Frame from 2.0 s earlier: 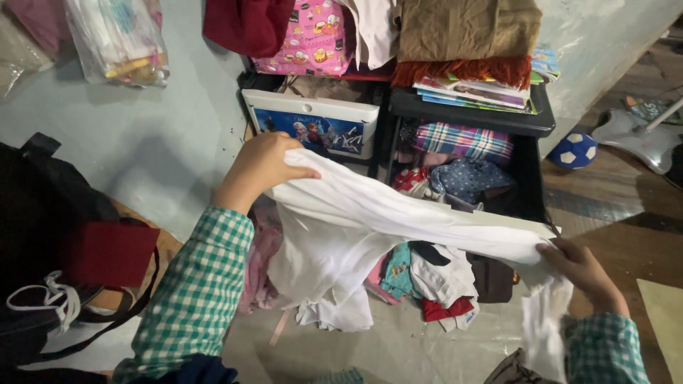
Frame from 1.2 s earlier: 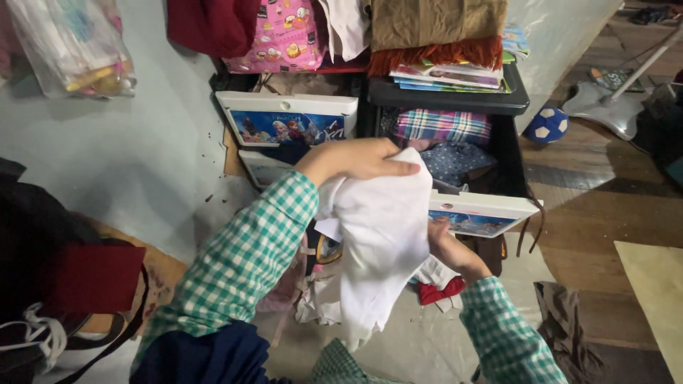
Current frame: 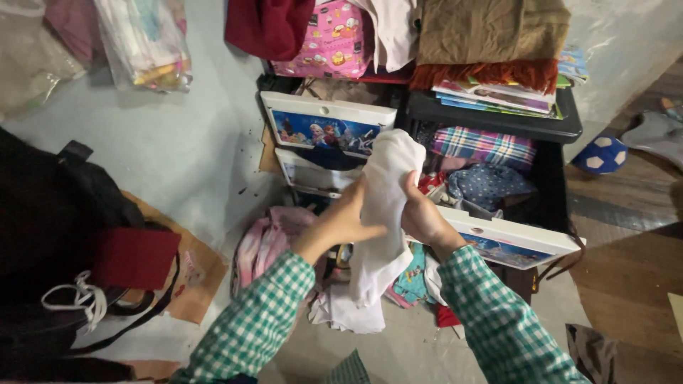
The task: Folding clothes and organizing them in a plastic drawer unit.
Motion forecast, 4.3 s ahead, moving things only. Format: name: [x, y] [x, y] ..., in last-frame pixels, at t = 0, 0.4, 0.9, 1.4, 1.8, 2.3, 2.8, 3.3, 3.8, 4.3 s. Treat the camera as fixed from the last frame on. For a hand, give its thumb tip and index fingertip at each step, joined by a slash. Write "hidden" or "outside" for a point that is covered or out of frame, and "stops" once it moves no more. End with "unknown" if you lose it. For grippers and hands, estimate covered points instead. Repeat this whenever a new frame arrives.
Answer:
white garment: [384, 213] [347, 213] [414, 211] [541, 215] [516, 217] [498, 210] [495, 211] [442, 199] [498, 174] [518, 206]
left hand: [375, 221]/[359, 167] [363, 204]/[358, 183] [460, 200]/[458, 185] [579, 173]/[585, 167] [452, 154]/[466, 148] [357, 164]/[369, 152] [337, 171]/[352, 158] [341, 162]/[356, 151] [518, 165]/[498, 136] [527, 205]/[522, 184]
right hand: [415, 171]/[377, 170] [362, 181]/[349, 171] [410, 291]/[391, 296] [564, 323]/[526, 294] outside/[671, 267] outside/[676, 215] [665, 222]/[663, 213] [499, 240]/[500, 207] [527, 236]/[528, 213] [595, 201]/[604, 196]

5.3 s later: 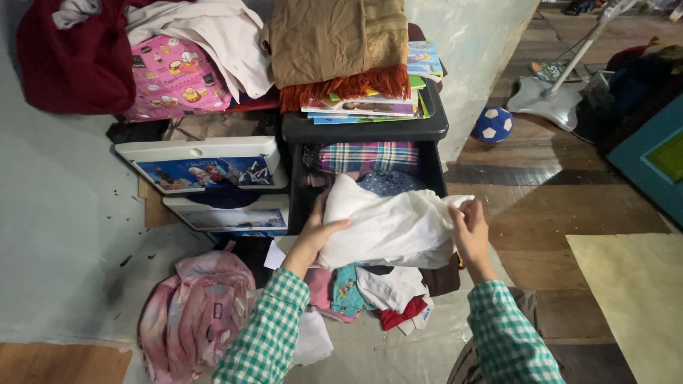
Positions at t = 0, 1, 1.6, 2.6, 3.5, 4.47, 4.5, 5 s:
white garment: [390, 226] [384, 231] [366, 238] [294, 349] [289, 334] [300, 342] [301, 342] [293, 338]
left hand: [349, 222]/[335, 189] [353, 232]/[344, 192] [306, 247]/[302, 212] [260, 360]/[256, 346] [296, 371]/[294, 350] [279, 352]/[272, 352] [280, 351]/[274, 353] [282, 354]/[265, 341]
right hand: [451, 212]/[458, 211] [438, 228]/[443, 205] [412, 227]/[412, 205] [331, 328]/[330, 319] [309, 339]/[321, 318] [321, 333]/[329, 317] [319, 335]/[329, 317] [321, 329]/[326, 322]

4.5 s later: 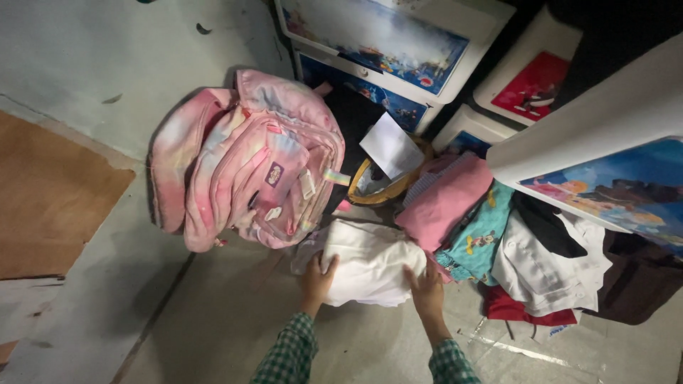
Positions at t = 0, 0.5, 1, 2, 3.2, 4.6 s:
left hand: [337, 257]/[326, 254] [344, 265]/[328, 237] [371, 290]/[365, 258] [331, 263]/[317, 236] unknown
right hand: [405, 268]/[428, 251] [409, 261]/[416, 255] [407, 273]/[410, 273] [381, 297]/[404, 252] unknown

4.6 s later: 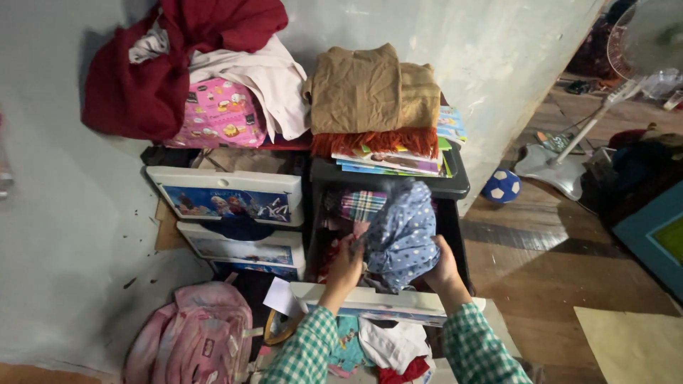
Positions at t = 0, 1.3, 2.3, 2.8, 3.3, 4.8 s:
blue polka-dot garment: [401, 235] [400, 255] [388, 243] [282, 318] [247, 379] outside
left hand: [362, 244]/[352, 235] [344, 230]/[353, 228] [343, 183]/[338, 178] [204, 257]/[193, 247] outside/[219, 377] outside/[336, 362]
right hand: [436, 235]/[418, 236] [459, 237]/[448, 232] [447, 224]/[429, 223] [353, 270]/[341, 268] [281, 371]/[271, 358] [381, 359]/[350, 361]

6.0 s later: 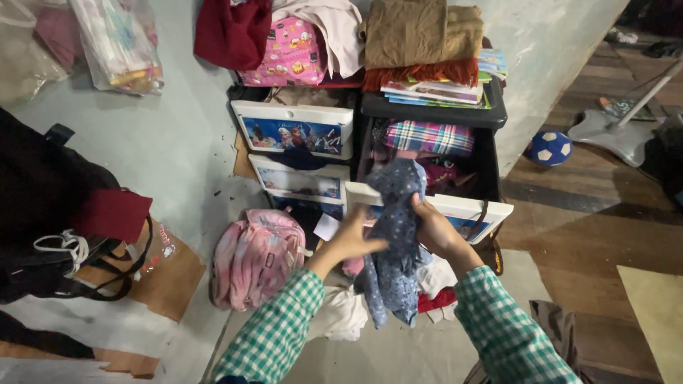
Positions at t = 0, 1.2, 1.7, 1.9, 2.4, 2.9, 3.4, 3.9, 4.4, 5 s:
blue polka-dot garment: [395, 235] [391, 251] [382, 268] [389, 283] [429, 287] [370, 304] [378, 300] [365, 319] [359, 335] [353, 330]
left hand: [378, 232]/[356, 193] [366, 212]/[385, 206] [362, 230]/[377, 225] [380, 235]/[396, 233] [419, 235]/[427, 225] [334, 270]/[349, 260] [319, 283]/[332, 269] [282, 326]/[291, 307] [272, 330]/[283, 314] [266, 323]/[277, 310]
right hand: [416, 195]/[395, 196] [409, 273]/[403, 256] [413, 279]/[412, 276] [400, 289]/[399, 281] [401, 342]/[390, 348] [409, 321]/[396, 307] [465, 319]/[449, 304] [450, 318]/[439, 300] [433, 318]/[424, 307] [434, 318]/[419, 307]

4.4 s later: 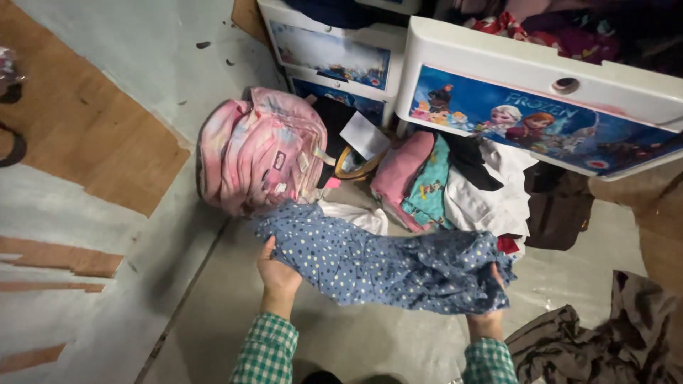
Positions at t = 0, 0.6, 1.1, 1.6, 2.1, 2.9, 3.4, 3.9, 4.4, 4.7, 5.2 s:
blue polka-dot garment: [384, 265] [377, 257] [378, 235] [356, 230] [329, 237] [332, 233] [305, 242] [323, 235] [347, 234] [346, 235] [343, 229]
left hand: [271, 238]/[288, 220] [267, 228]/[283, 215] [280, 241]/[290, 230] [280, 245]/[292, 241] [292, 245]/[293, 243] [334, 259]/[328, 239] [293, 230]/[316, 239] [288, 212]/[303, 210] [310, 234]/[308, 231] [311, 231]/[312, 238] [326, 221]/[331, 207]
right hand: [493, 261]/[480, 245] [492, 261]/[472, 243] [477, 228]/[463, 212] [406, 220]/[398, 213] [353, 236]/[356, 222] [355, 235]/[369, 229] [341, 250]/[330, 238] [381, 232]/[360, 224] [391, 248]/[377, 238] [348, 257]/[351, 244] [362, 226]/[363, 221]

